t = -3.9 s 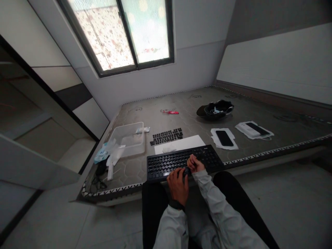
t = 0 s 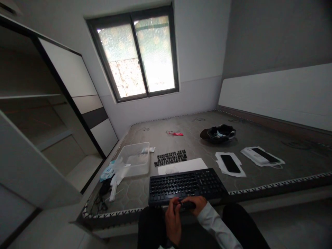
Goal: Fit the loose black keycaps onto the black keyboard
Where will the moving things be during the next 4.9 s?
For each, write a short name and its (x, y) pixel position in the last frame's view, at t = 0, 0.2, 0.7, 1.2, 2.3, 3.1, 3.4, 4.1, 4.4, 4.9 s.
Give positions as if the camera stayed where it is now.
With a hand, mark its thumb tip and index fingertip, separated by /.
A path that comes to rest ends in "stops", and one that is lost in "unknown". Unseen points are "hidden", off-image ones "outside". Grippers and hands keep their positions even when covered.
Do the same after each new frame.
left hand: (177, 204)/(179, 201) (177, 204)/(179, 203) (179, 203)/(181, 205) (178, 201)/(180, 204) (176, 201)/(180, 199) (175, 204)/(179, 200) (175, 203)/(177, 198) (173, 203)/(174, 196) (173, 203)/(174, 196) (175, 201)/(177, 198)
right hand: (187, 208)/(181, 203) (186, 209)/(179, 204) (186, 209)/(181, 204) (185, 208)/(180, 204) (187, 207)/(181, 201) (184, 209)/(179, 202) (185, 208)/(178, 201) (183, 201)/(178, 198) (182, 204)/(177, 199) (185, 204)/(179, 201)

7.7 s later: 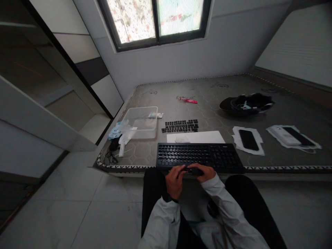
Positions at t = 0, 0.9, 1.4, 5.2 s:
black-handled screwdriver: (194, 171) (192, 170) (190, 171) (194, 129)
left hand: (184, 171)/(185, 167) (183, 170)/(186, 168) (181, 173)/(185, 171) (189, 172)/(193, 178)
right hand: (192, 173)/(188, 169) (190, 171)/(187, 168) (193, 174)/(186, 169) (194, 133)/(194, 130)

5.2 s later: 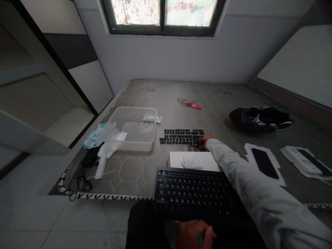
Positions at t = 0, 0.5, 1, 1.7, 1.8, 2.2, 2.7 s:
black-handled screwdriver: (200, 143) (200, 143) (205, 133) (279, 174) (298, 193) (265, 210) (236, 227)
left hand: (208, 229)/(214, 239) (208, 228)/(214, 239) (208, 226)/(212, 236) (208, 234)/(210, 233) (209, 237)/(209, 228) (207, 235)/(206, 219) (208, 241)/(206, 221)
right hand: (201, 148)/(200, 143) (200, 148)/(200, 144) (203, 135)/(204, 132) (265, 165)/(259, 176) (282, 185)/(272, 196) (255, 206)/(246, 214) (249, 205)/(240, 212)

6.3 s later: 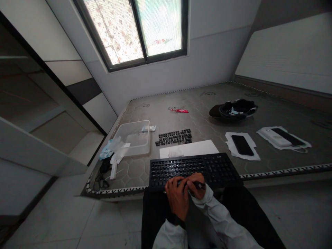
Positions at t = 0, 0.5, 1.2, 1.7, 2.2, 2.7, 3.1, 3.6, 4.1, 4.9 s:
black-handled screwdriver: hidden (195, 175) (206, 164) (191, 180) (191, 185) (191, 191) (192, 185) (191, 184) stops
left hand: (185, 184)/(187, 180) (186, 185)/(188, 180) (188, 184)/(189, 179) (188, 184)/(189, 179) (185, 186)/(187, 181) (181, 186)/(185, 181) (182, 184)/(184, 180) stops

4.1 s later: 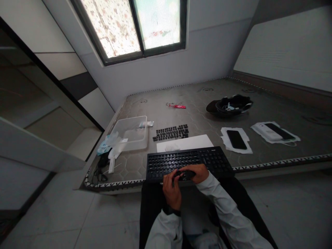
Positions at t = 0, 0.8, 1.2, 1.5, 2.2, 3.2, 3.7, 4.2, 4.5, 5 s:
black-handled screwdriver: (186, 175) (185, 175) (186, 176) (185, 177) (183, 176) (185, 129) (181, 131) stops
left hand: (176, 176)/(176, 171) (175, 175)/(177, 172) (175, 177)/(178, 173) (174, 178)/(177, 175) (169, 180)/(172, 175) (169, 171)/(173, 169) (170, 170)/(173, 168) stops
right hand: (184, 175)/(179, 171) (183, 176)/(179, 172) (183, 178)/(179, 173) (183, 179)/(178, 174) (180, 179)/(176, 174) (184, 134)/(185, 132) (182, 136)/(182, 135) stops

